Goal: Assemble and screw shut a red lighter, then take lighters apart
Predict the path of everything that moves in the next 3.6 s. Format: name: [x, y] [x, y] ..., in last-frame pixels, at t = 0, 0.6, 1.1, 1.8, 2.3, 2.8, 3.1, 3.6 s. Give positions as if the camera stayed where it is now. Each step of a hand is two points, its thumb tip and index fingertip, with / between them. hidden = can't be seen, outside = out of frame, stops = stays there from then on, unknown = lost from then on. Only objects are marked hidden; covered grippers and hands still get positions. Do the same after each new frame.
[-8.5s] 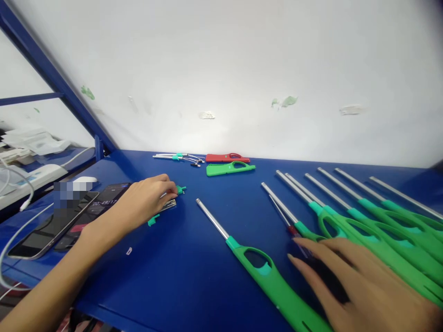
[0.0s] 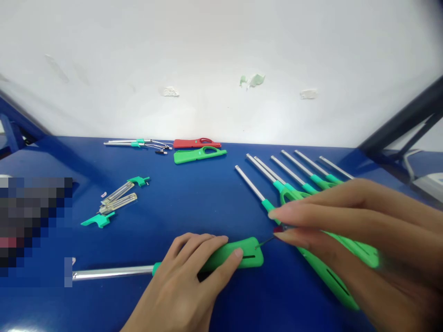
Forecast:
right hand: [288, 231]/[272, 217] [300, 224]/[267, 201] [303, 232]/[273, 218] [301, 229]/[267, 209] [268, 224]/[255, 194] [301, 220]/[275, 209] [299, 222]/[273, 213] unknown

